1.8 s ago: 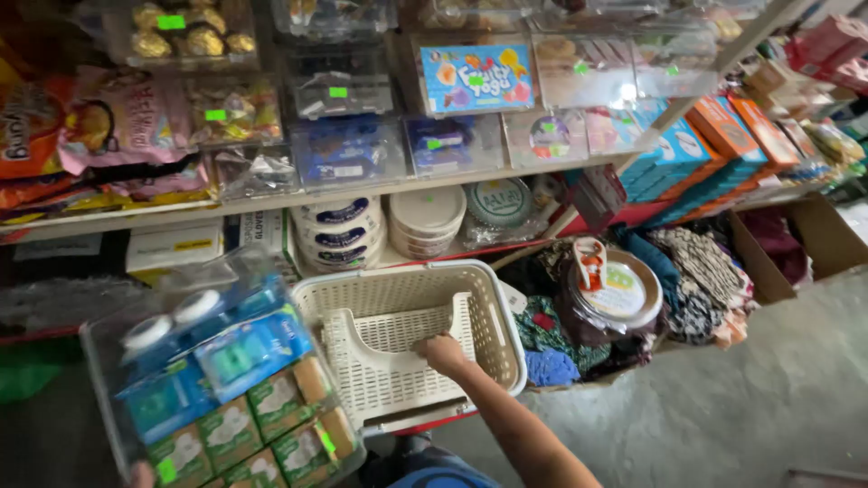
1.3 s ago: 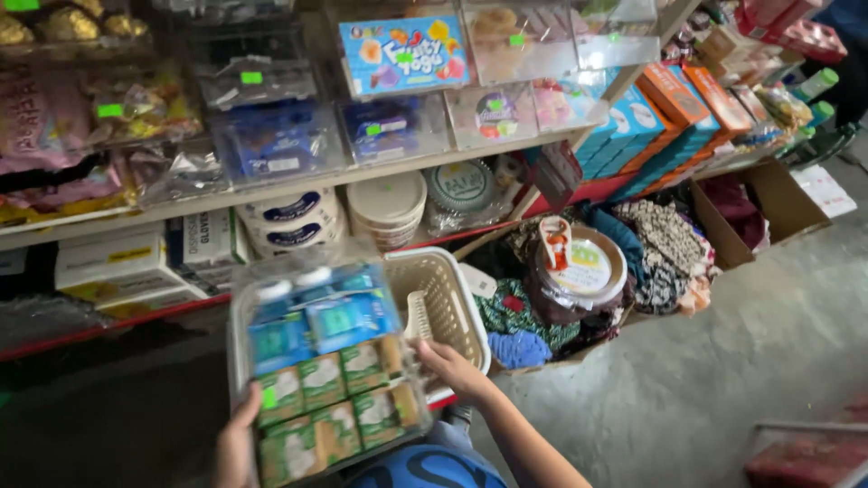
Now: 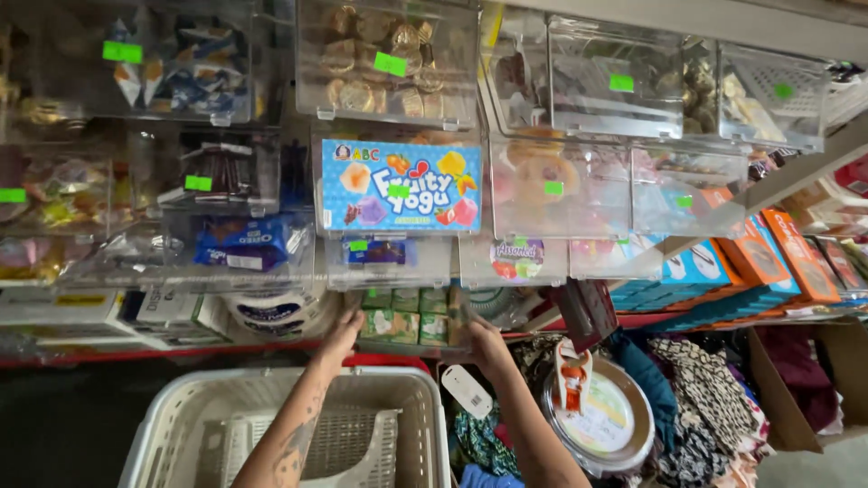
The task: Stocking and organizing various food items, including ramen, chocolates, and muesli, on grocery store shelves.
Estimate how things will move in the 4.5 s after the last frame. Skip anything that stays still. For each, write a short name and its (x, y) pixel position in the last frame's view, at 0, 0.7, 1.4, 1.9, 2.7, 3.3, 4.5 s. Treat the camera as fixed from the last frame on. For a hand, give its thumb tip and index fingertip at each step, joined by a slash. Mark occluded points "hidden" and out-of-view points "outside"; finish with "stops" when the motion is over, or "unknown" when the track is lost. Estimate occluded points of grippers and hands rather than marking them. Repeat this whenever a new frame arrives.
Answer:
clear plastic box of green and blue packs: (404, 323) (390, 302) (380, 292) (373, 307) (472, 296) (485, 295) (485, 295)
large white plastic basket: (287, 431) (287, 431) (293, 407) (270, 442) stops
white and orange jar opener: (572, 375) (572, 375) (572, 375) (572, 375) (572, 375) (572, 375) (472, 427)
small orange bottle: (572, 389) (572, 389) (572, 389) (572, 389) (572, 389) (572, 389) (487, 432)
left hand: (362, 314)/(362, 304) (345, 310)/(342, 292) (378, 356)/(382, 350) (322, 316)/(312, 306) (425, 300)/(423, 293) (496, 357)/(489, 349) (496, 462)/(486, 459)
right hand: (468, 326)/(456, 313) (435, 295)/(436, 290) (507, 387)/(505, 376) (408, 309)/(413, 300) (506, 310)/(507, 293) (570, 376)/(575, 366) (573, 460)/(574, 454)

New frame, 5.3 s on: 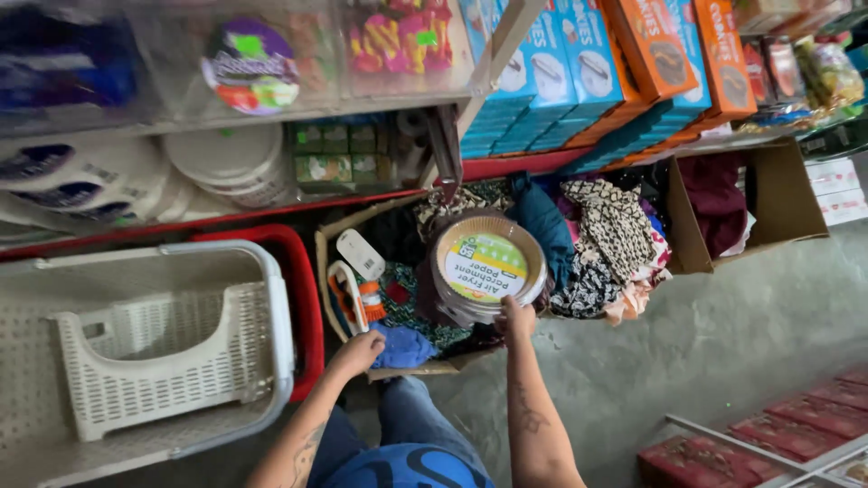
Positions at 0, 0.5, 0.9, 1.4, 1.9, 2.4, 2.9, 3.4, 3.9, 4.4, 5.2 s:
round air fryer parchment paper pack: (488, 264) (358, 280) (206, 199) (220, 152) (237, 160) (194, 127) (194, 127) (194, 127) (194, 127) (194, 127) hidden
round air fryer parchment paper pack: hidden (470, 266) (470, 266) (470, 266) (470, 266) (470, 266) (470, 261) (467, 259) (447, 249) (280, 222) (196, 147)
left hand: (382, 340)/(382, 336) (313, 299)/(316, 280) (172, 235)/(175, 221) (179, 168)/(175, 155) (186, 170)/(188, 159) (309, 226)/(311, 241) (414, 324)/(409, 308) (414, 311)/(411, 301) (415, 284)/(412, 274) (268, 271)/(267, 265) (158, 138)/(155, 134)
right hand: (504, 297)/(511, 306) (433, 310)/(434, 312) (280, 235)/(292, 225) (257, 148)/(273, 137) (271, 157)/(281, 156) (387, 272)/(384, 274) (469, 308)/(466, 319) (471, 304)/(470, 313) (471, 305)/(469, 314) (357, 277)/(365, 275) (266, 128)/(269, 130)

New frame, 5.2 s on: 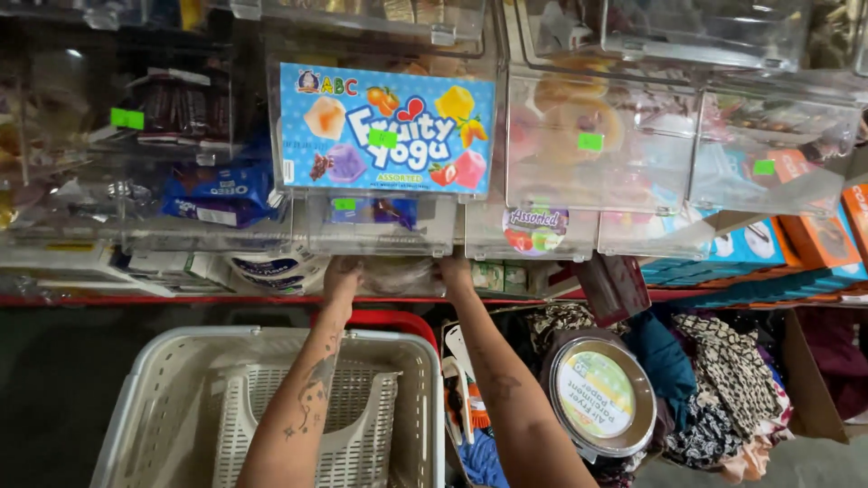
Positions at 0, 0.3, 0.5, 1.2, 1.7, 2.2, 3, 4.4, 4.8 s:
round air fryer parchment paper pack: (601, 394) (601, 394) (601, 394) (581, 374) (568, 377) (479, 368) (377, 259) (374, 249) (374, 249)
white and orange jar opener: (458, 396) (458, 396) (458, 396) (458, 396) (458, 396) (458, 396) (458, 396) (465, 372) (444, 411)
left hand: (361, 262)/(358, 258) (362, 270)/(359, 259) (364, 272)/(354, 260) (471, 372)/(470, 381) (525, 445)/(521, 439) (446, 414)/(420, 392) (341, 255)/(317, 239) (480, 425)/(459, 399) (447, 417)/(447, 415)
right hand: (435, 254)/(435, 254) (427, 259)/(435, 268) (425, 261)/(436, 269) (559, 403)/(571, 407) (587, 416)/(587, 426) (550, 416)/(546, 411) (418, 248)/(427, 245) (480, 403)/(472, 410) (456, 403)/(451, 397)

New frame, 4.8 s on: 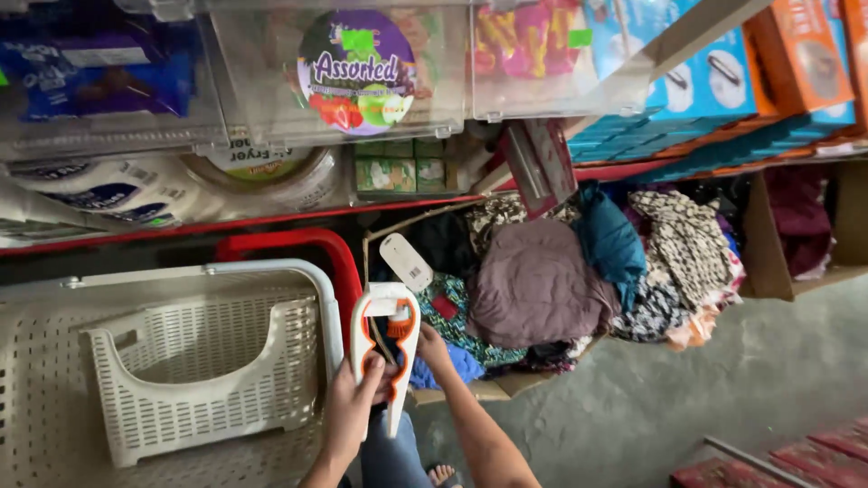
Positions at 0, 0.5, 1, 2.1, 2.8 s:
white and orange jar opener: (385, 346) (339, 342) (304, 291) (323, 221) hidden
small orange bottle: (400, 325) (389, 342) (372, 404) (297, 356) (238, 344)
left hand: (376, 359)/(379, 355) (333, 374)/(332, 352) (240, 339)/(259, 329) (272, 282)/(263, 263) (266, 352)/(254, 308)
right hand: (407, 331)/(403, 324) (382, 335)/(397, 311) (368, 343)/(361, 320) (264, 304)/(265, 295) (257, 301)/(257, 295)

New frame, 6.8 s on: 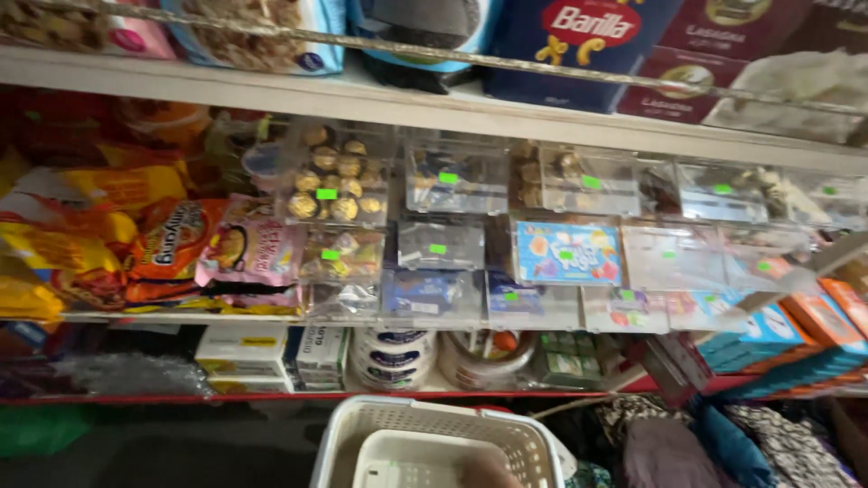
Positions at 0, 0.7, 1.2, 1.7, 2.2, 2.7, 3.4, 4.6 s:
yellow ramen packet: (115, 187) (115, 187) (115, 187) (115, 187) (115, 187) (115, 187) (98, 178) (140, 191)
left hand: (377, 470)/(381, 463) (392, 316)/(383, 299) (302, 308)/(294, 296) (174, 267)/(146, 234) (181, 283)/(175, 254) outside (15, 183)/(34, 181) (113, 176)/(126, 180)
right hand: (476, 444)/(459, 443) (474, 312)/(483, 294) (364, 318)/(357, 285) (203, 298)/(181, 253) (231, 269)/(204, 234) (182, 269)/(164, 216) (80, 191)/(98, 193) (127, 166)/(149, 168)

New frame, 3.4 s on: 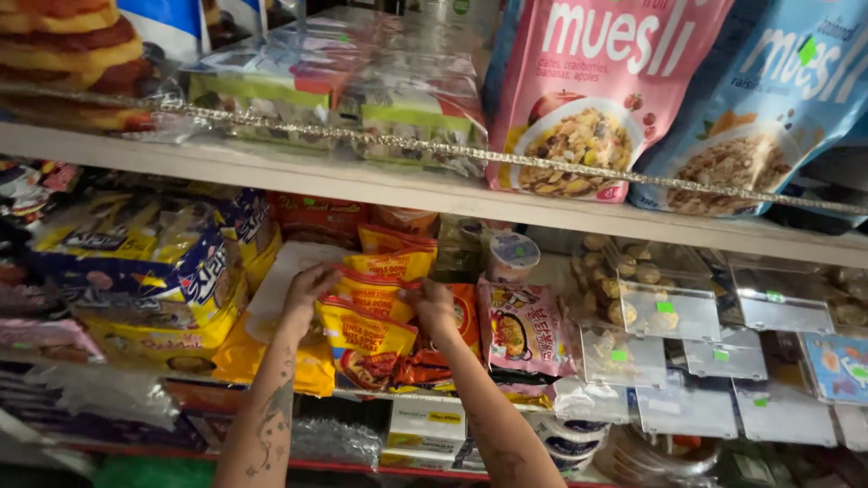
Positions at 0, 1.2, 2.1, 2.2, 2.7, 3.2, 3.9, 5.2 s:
yellow ramen packet: (382, 268) (396, 277) (398, 287) (398, 287) (396, 281) (410, 288) (396, 291) (387, 272)
yellow ramen packet: (397, 241) (397, 241) (404, 260) (405, 256) (402, 243) stops
yellow ramen packet: (369, 297) (369, 297) (369, 297) (369, 297) (369, 297) (369, 297) (369, 297) (384, 310)
left hand: (333, 275)/(339, 272) (368, 259)/(371, 261) (374, 252)/(373, 242) (364, 247)/(361, 233) (361, 270)/(365, 268) (408, 288)/(425, 269) (355, 259)/(356, 247) (349, 317)/(355, 291)
right hand: (401, 290)/(405, 289) (426, 264)/(433, 264) (450, 258)/(454, 253) (459, 254)/(463, 250) (414, 292)/(432, 289) (430, 313)/(432, 292) (420, 286)/(426, 290) (412, 311)/(413, 293)

